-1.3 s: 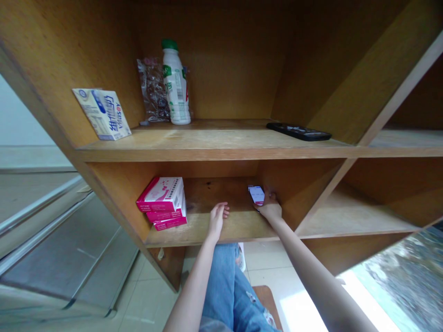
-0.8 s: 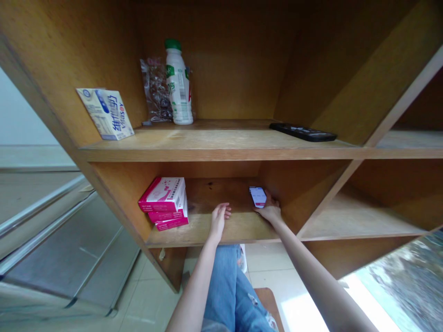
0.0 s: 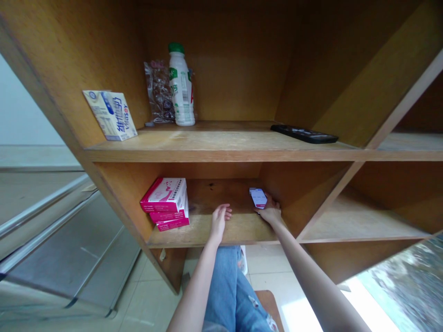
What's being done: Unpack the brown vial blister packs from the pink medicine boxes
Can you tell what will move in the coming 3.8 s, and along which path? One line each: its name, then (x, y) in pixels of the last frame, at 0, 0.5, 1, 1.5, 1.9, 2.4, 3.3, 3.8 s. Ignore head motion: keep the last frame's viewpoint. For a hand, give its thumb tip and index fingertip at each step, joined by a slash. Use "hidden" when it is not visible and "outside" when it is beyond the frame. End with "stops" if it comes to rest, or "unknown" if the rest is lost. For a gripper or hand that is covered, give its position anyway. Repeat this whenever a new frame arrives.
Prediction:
left hand: (226, 206)/(229, 206) (226, 206)/(229, 206) (226, 205)/(228, 206) (234, 210)/(231, 212) stops

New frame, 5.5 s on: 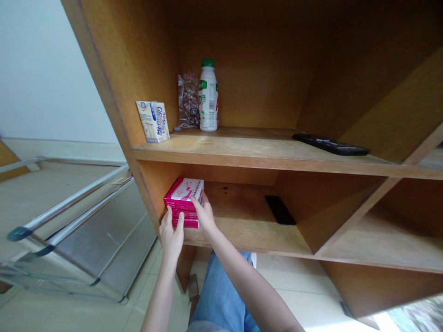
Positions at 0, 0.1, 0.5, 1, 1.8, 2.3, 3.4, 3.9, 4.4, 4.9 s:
pink and white medicine box: (185, 193) (186, 193) (209, 196) (229, 201) (227, 202) (230, 202) stops
left hand: (181, 213)/(171, 204) (183, 215)/(173, 205) (204, 209)/(191, 198) (226, 212)/(216, 199) (222, 210)/(215, 202) (225, 212)/(217, 202) (225, 218)/(217, 203) (223, 221)/(218, 199) (223, 212)/(219, 201) (219, 212)/(219, 203)
right hand: (192, 197)/(199, 187) (194, 198)/(198, 187) (222, 202)/(222, 194) (238, 209)/(240, 198) (230, 212)/(238, 199) (234, 215)/(241, 199) (235, 219)/(242, 197) (234, 217)/(240, 196) (235, 212)/(241, 199) (241, 215)/(243, 200)

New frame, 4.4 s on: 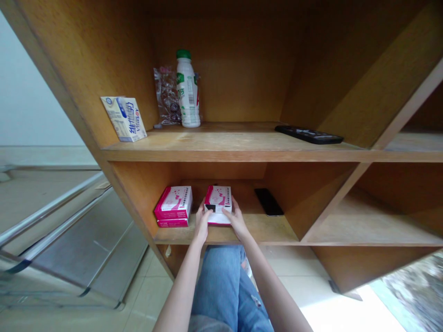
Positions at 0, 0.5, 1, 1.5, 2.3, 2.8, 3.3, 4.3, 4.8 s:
pink and white medicine box: (219, 198) (221, 199) (219, 198) (223, 189) (221, 186) (222, 183) (214, 182) (213, 201) (214, 200)
brown vial blister pack: (211, 207) (216, 208) (218, 209) (219, 210) (221, 211) (224, 216) (243, 218) (236, 203) (239, 204)
white paper leaflet: hidden (222, 209) (222, 209) (224, 209) (227, 210) (230, 218) (254, 224) (243, 210) (243, 208)
left hand: (211, 209)/(208, 199) (207, 210)/(207, 201) (211, 201)/(206, 201) (215, 196)/(207, 188) (214, 194)/(206, 179) (216, 189)/(208, 177) (205, 183)/(200, 176) (226, 203)/(221, 198) (225, 213)/(221, 204)
right hand: (223, 208)/(230, 195) (229, 210)/(232, 196) (236, 212)/(233, 199) (226, 210)/(223, 209) (226, 213)/(224, 211) (227, 216)/(224, 213) (249, 223)/(245, 223) (239, 207)/(240, 206) (240, 206)/(242, 208)

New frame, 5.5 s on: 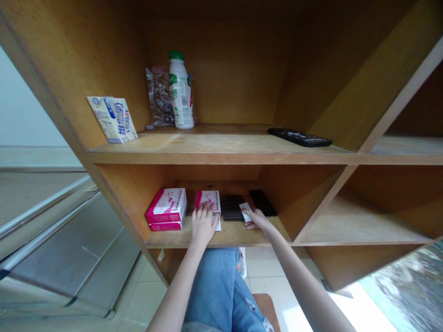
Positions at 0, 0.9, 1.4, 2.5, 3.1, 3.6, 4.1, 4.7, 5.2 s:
pink and white medicine box: (167, 205) (167, 205) (167, 205) (167, 205) (166, 205) (172, 210) (188, 204) (214, 205) (216, 208)
white paper leaflet: (246, 211) (251, 206) (256, 207) hidden (252, 225) stops
left hand: (217, 214)/(214, 205) (216, 214)/(214, 204) (217, 214)/(214, 204) (174, 220)/(169, 210) (163, 223)/(146, 215) (167, 218)/(159, 218) (182, 219)/(170, 208) (210, 219)/(198, 206) (213, 220)/(199, 207)
right hand: (242, 209)/(244, 211) (251, 204)/(255, 204) (258, 205)/(259, 206) (242, 208)/(242, 205) (179, 219)/(181, 207) (181, 219)/(187, 209) (196, 220)/(203, 203) (222, 221)/(227, 207) (225, 217)/(228, 204)

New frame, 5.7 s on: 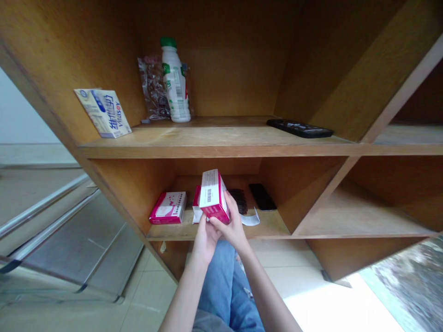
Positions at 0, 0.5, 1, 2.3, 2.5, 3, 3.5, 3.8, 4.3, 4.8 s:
pink and white medicine box: (214, 195) (212, 200) (208, 203) (215, 203) (216, 203) (215, 202) (216, 199) (211, 199) (212, 192) (215, 188)
white paper leaflet: hidden hidden hidden hidden hidden hidden (228, 215) (220, 216) (227, 214) (230, 214)
left hand: (207, 209)/(218, 205) (210, 215)/(198, 200) (202, 216)/(195, 205) (212, 226)/(197, 203) (213, 229)/(198, 201) (213, 219)/(200, 202) (201, 225)/(199, 207) (197, 205)/(196, 203) (201, 207)/(188, 193) (205, 205)/(191, 190)
right hand: (211, 219)/(224, 192) (219, 217)/(230, 193) (218, 216)/(228, 200) (223, 224)/(227, 201) (223, 227)/(229, 202) (221, 226)/(232, 202) (238, 217)/(235, 202) (225, 227)/(228, 203) (221, 219)/(212, 222) (225, 219)/(218, 220)

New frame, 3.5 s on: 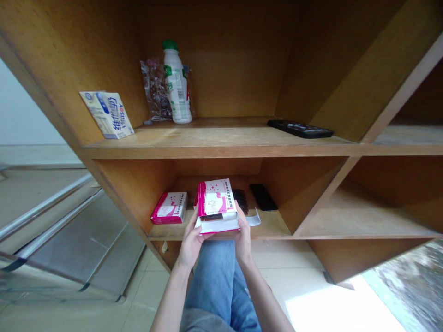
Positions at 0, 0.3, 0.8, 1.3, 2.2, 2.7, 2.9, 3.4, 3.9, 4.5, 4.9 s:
pink and white medicine box: (217, 199) (211, 198) (213, 191) (216, 187) (226, 183) (215, 172) (207, 175) (209, 187) (211, 182) stops
brown vial blister pack: (215, 217) (208, 217) (214, 218) (217, 219) (219, 219) (220, 226) (234, 224) (234, 208) (240, 225) (234, 209) (238, 207)
white paper leaflet: (229, 215) (220, 216) (228, 214) (231, 214) (232, 219) (238, 226) (250, 225) (250, 211) (257, 228) (248, 208) (247, 201)
left hand: (202, 225)/(200, 207) (198, 205)/(197, 203) (202, 207)/(190, 193) (206, 205)/(192, 190) (214, 196)/(204, 180) (200, 176)/(195, 170) (194, 179)/(193, 178) (199, 190)/(198, 188) (208, 221)/(208, 217) (214, 219)/(216, 212) (231, 222)/(234, 219)
right hand: (239, 217)/(236, 202) (226, 227)/(229, 203) (221, 219)/(212, 222) (226, 219)/(219, 220) (225, 220)/(217, 219) (232, 228)/(224, 234) (244, 225)/(235, 223) (243, 210)/(239, 206) (248, 227)/(244, 229) (240, 206)/(239, 209) (245, 199)/(243, 201)

